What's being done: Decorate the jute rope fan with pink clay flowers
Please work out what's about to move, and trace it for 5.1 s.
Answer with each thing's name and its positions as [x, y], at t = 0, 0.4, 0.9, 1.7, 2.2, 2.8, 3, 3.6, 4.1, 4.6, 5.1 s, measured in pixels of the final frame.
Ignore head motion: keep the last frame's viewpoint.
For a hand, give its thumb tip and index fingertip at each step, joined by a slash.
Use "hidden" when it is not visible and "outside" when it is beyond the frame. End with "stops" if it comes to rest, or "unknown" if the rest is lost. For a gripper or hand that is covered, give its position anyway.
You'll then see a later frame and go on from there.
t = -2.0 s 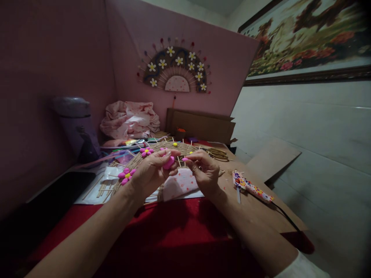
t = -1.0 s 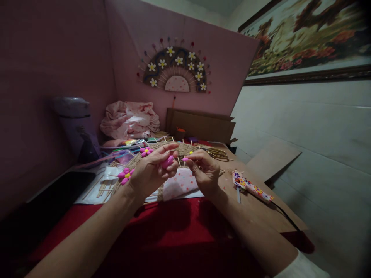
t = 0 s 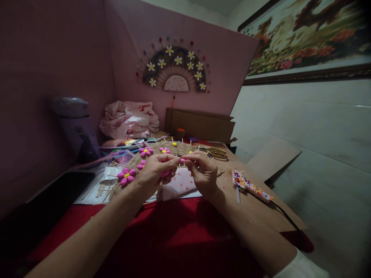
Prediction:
small pink clay petal: [183, 161] [182, 161] [180, 160] [180, 160] [181, 161] [180, 161] [181, 160] [181, 161] [181, 160] [157, 143] hidden
left hand: [183, 157]/[176, 168] [183, 159]/[175, 170] [182, 156]/[175, 169] [182, 155]/[175, 168] [183, 156]/[175, 169] [182, 155]/[175, 169] [183, 157]/[176, 169] [183, 156]/[175, 169] [183, 158]/[176, 167] [161, 144]/[159, 144] [156, 148]/[159, 148]
right hand: [185, 162]/[182, 160] [185, 162]/[182, 160] [184, 162]/[182, 161] [184, 162]/[182, 161] [183, 163]/[182, 161] [183, 162]/[182, 162] [182, 163]/[182, 160] [183, 162]/[182, 162] [183, 163]/[183, 160] [182, 160]/[180, 160] [177, 152]/[178, 156]

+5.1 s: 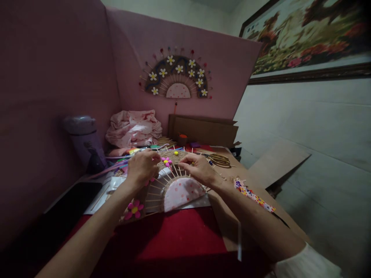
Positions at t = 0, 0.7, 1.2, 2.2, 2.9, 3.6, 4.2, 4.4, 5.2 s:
pink clay lump: hidden [165, 163] [169, 169] [167, 168] [169, 173] [165, 169] [164, 171] [165, 172] [164, 174]
left hand: [159, 159]/[161, 159] [177, 152]/[176, 159] [173, 165]/[175, 160] [171, 162]/[174, 158] [182, 164]/[177, 170] [172, 162]/[172, 162] [173, 159]/[172, 164] [175, 162]/[175, 158] [179, 161]/[173, 170]
right hand: [179, 164]/[180, 168] [178, 159]/[177, 160] [177, 166]/[171, 163] [182, 159]/[180, 164] [184, 160]/[181, 164] [188, 157]/[184, 164] [185, 161]/[181, 168] [183, 162]/[181, 168] [179, 169]/[175, 160]

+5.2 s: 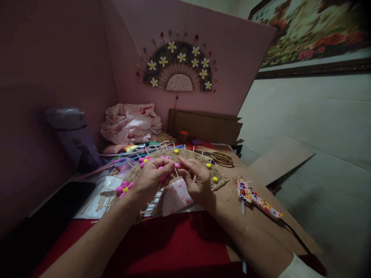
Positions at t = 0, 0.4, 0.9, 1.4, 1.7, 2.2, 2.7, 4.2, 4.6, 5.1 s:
right hand: [180, 171]/[176, 160] [180, 170]/[176, 165] [181, 169]/[177, 170] [181, 169]/[177, 167] [179, 171]/[178, 169] [179, 170]/[178, 168] [180, 170]/[178, 170] [180, 170]/[179, 166] [181, 168]/[179, 166] [183, 170]/[177, 160]

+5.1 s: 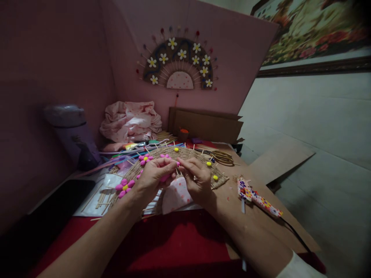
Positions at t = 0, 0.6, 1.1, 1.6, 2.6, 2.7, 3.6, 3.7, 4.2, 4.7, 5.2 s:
right hand: [183, 168]/[177, 158] [181, 168]/[177, 165] [181, 168]/[178, 165] [180, 169]/[178, 166] [179, 169]/[178, 165] [181, 168]/[178, 167] stops

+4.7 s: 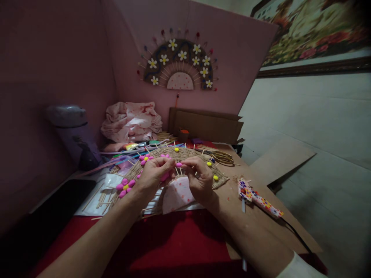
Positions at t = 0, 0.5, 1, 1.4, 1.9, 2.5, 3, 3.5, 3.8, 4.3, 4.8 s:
pink clay lump: [165, 177] [168, 179] [167, 179] [162, 171] [156, 162] hidden hidden hidden hidden hidden hidden
small pink clay petal: [179, 164] [179, 165] [180, 165] [179, 164] [171, 158] [163, 160] stops
left hand: [179, 158]/[174, 170] [179, 159]/[179, 173] [179, 161]/[177, 171] [181, 163]/[180, 167] [173, 160]/[172, 160] [164, 162]/[160, 163] [163, 160]/[160, 164] [159, 155]/[158, 153] [159, 158]/[153, 149] [161, 157]/[157, 152] [162, 160]/[161, 161]
right hand: [184, 167]/[181, 166] [184, 167]/[181, 166] [182, 168]/[180, 166] [183, 167]/[180, 164] [184, 167]/[180, 159] [183, 166]/[178, 164] [182, 167]/[177, 164] [179, 166]/[175, 165] [188, 150]/[186, 150] [184, 148]/[184, 147] [182, 149]/[184, 146]

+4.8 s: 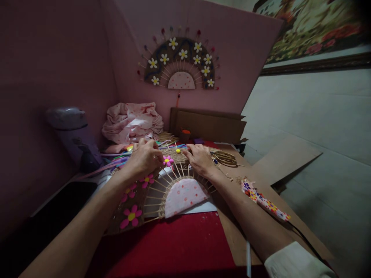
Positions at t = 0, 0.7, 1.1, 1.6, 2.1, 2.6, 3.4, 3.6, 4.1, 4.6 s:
left hand: [164, 162]/[162, 163] [161, 154]/[160, 155] [154, 148]/[149, 151] [151, 150]/[145, 155] [151, 155]/[147, 154] stops
right hand: [183, 150]/[186, 147] [184, 151]/[184, 149] [169, 173]/[165, 166] [164, 179]/[163, 166] [168, 175]/[166, 165] [167, 175]/[166, 166] [166, 178]/[165, 166] [166, 178]/[165, 166] [162, 179]/[163, 164] [165, 169]/[165, 158]

